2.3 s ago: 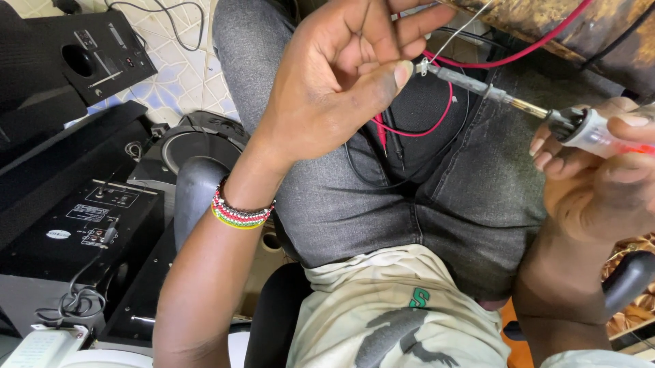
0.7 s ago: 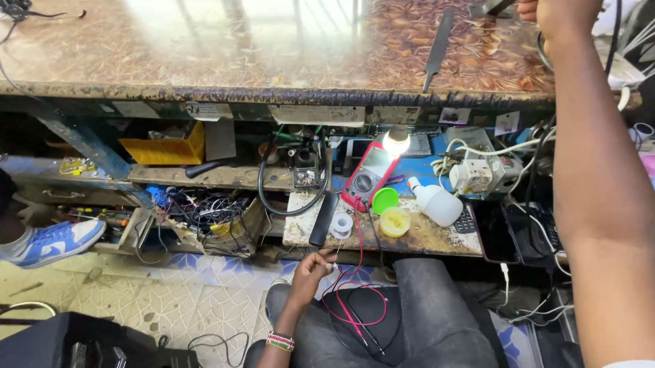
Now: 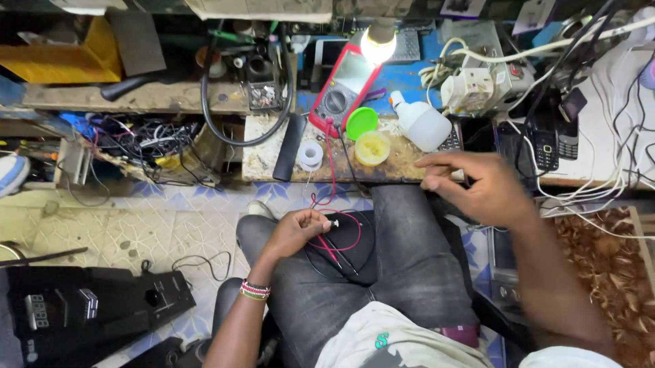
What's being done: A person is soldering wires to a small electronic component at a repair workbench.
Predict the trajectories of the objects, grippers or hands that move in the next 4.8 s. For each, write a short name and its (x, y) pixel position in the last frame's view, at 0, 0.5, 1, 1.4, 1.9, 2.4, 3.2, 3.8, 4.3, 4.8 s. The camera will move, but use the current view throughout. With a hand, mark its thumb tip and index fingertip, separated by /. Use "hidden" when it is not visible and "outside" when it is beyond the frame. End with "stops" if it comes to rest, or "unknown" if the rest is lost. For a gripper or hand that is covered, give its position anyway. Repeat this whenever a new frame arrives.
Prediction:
small electronic component with metal pins: (334, 223) (353, 217) (381, 150) (376, 150) (375, 150) (372, 145) (367, 142) (367, 143) stops
left hand: (328, 225)/(327, 225) (347, 219)/(350, 215) (347, 264)/(340, 255) (348, 260)/(338, 257) (348, 261)/(339, 256) (349, 260)/(338, 255) (349, 261)/(339, 257) stops
right hand: (430, 178)/(421, 162) (353, 220)/(352, 209) (385, 154)/(382, 145) (381, 149)/(381, 146) (379, 149)/(385, 143) (375, 140)/(381, 138) (370, 136)/(376, 136) (371, 137)/(376, 136) (371, 137)/(376, 135) (376, 141)/(382, 139)

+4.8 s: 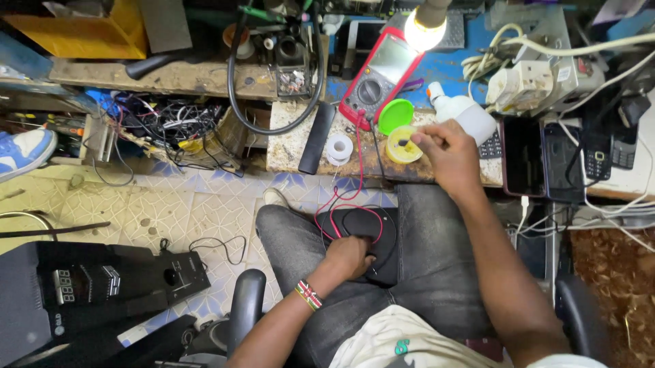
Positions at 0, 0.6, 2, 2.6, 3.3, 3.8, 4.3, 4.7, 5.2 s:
soldering iron: hidden hidden hidden hidden hidden hidden (434, 96) (411, 98) (441, 49)
small electronic component with metal pins: (403, 142) (386, 217) (385, 222) hidden hidden hidden hidden hidden hidden
left hand: (375, 255)/(366, 249) (381, 219)/(379, 212) (290, 156)/(290, 161) (388, 218)/(384, 242) (375, 213)/(385, 225) (471, 158)/(462, 180) (463, 133)/(469, 128) (430, 129)/(416, 113) (448, 66)/(435, 74)
right hand: (414, 135)/(420, 133) (397, 216)/(395, 214) (393, 214)/(386, 223) (397, 232)/(384, 231) (601, 171)/(587, 165) unknown

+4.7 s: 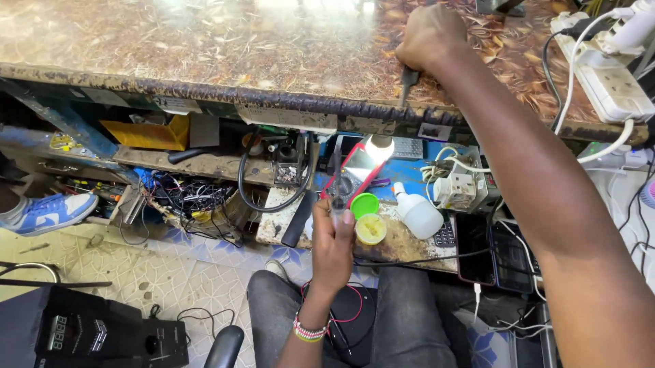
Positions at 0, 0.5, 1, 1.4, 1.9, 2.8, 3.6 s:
soldering iron: (339, 194) (360, 166) (366, 165) (367, 168) (367, 169) (383, 164) (378, 180)
flat metal file: (413, 63) (407, 38) (407, 107) (396, 103) (410, 123) (405, 134) (432, 68)
left hand: (348, 215)/(346, 204) (361, 177)/(361, 180) (364, 174)/(370, 185) (365, 173)/(373, 187) (370, 175)/(370, 178) (395, 172)/(396, 189) (393, 187)/(402, 206)
right hand: (407, 57)/(421, 54) (414, 39)/(418, 45) (418, 142)/(417, 107) (406, 154)/(399, 114) (417, 170)/(413, 127) (414, 177)/(409, 133) (432, 107)/(437, 68)

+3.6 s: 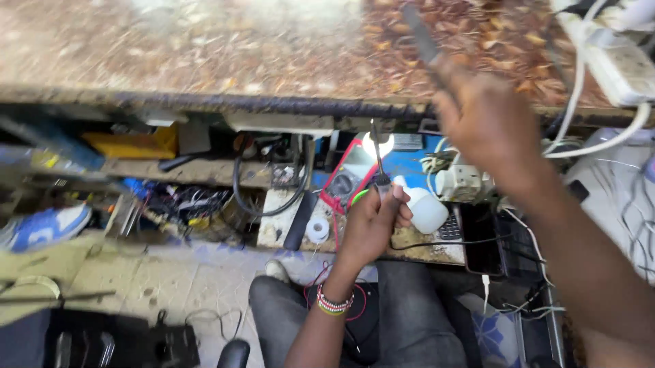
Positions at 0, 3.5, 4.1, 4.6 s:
soldering iron: (382, 181) hidden (486, 305) (454, 267)
flat metal file: (432, 56) (397, 24) hidden hidden
left hand: (398, 189)/(409, 206) (280, 304)/(254, 299) (291, 294)/(283, 291) (348, 271)/(345, 284)

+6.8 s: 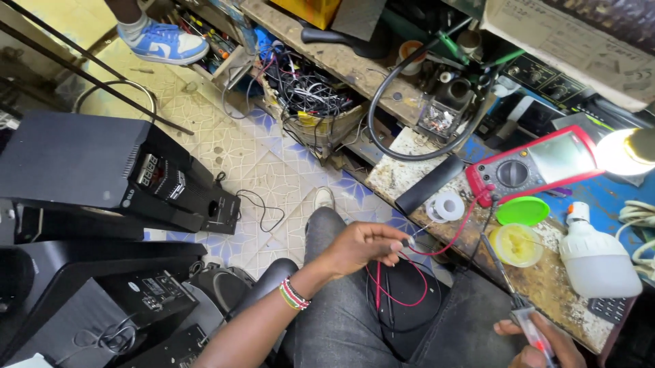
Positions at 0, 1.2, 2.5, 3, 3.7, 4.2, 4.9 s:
small electronic component with metal pins: (408, 242) (403, 228) stops
left hand: (398, 245)/(406, 238) (399, 231)/(400, 226) stops

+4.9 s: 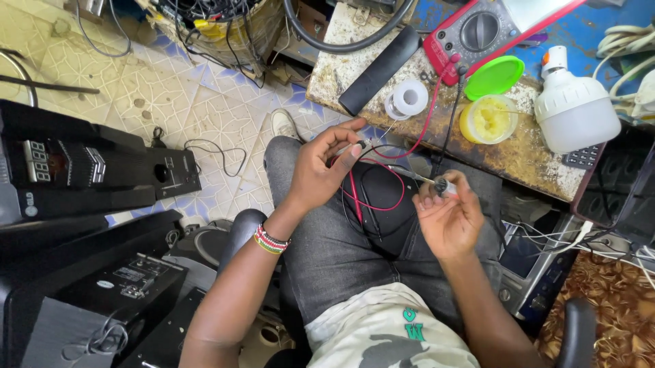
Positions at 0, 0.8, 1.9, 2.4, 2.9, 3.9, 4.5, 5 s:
soldering iron: (440, 185) outside (485, 184) (473, 189) (482, 181) (522, 234) (472, 184) (458, 178)
right hand: (468, 185)/(452, 180) outside (507, 173)/(503, 177) (482, 201)/(481, 192) (496, 184)/(482, 192) (528, 210)/(526, 204) (500, 187)/(486, 184) (489, 173)/(482, 177)

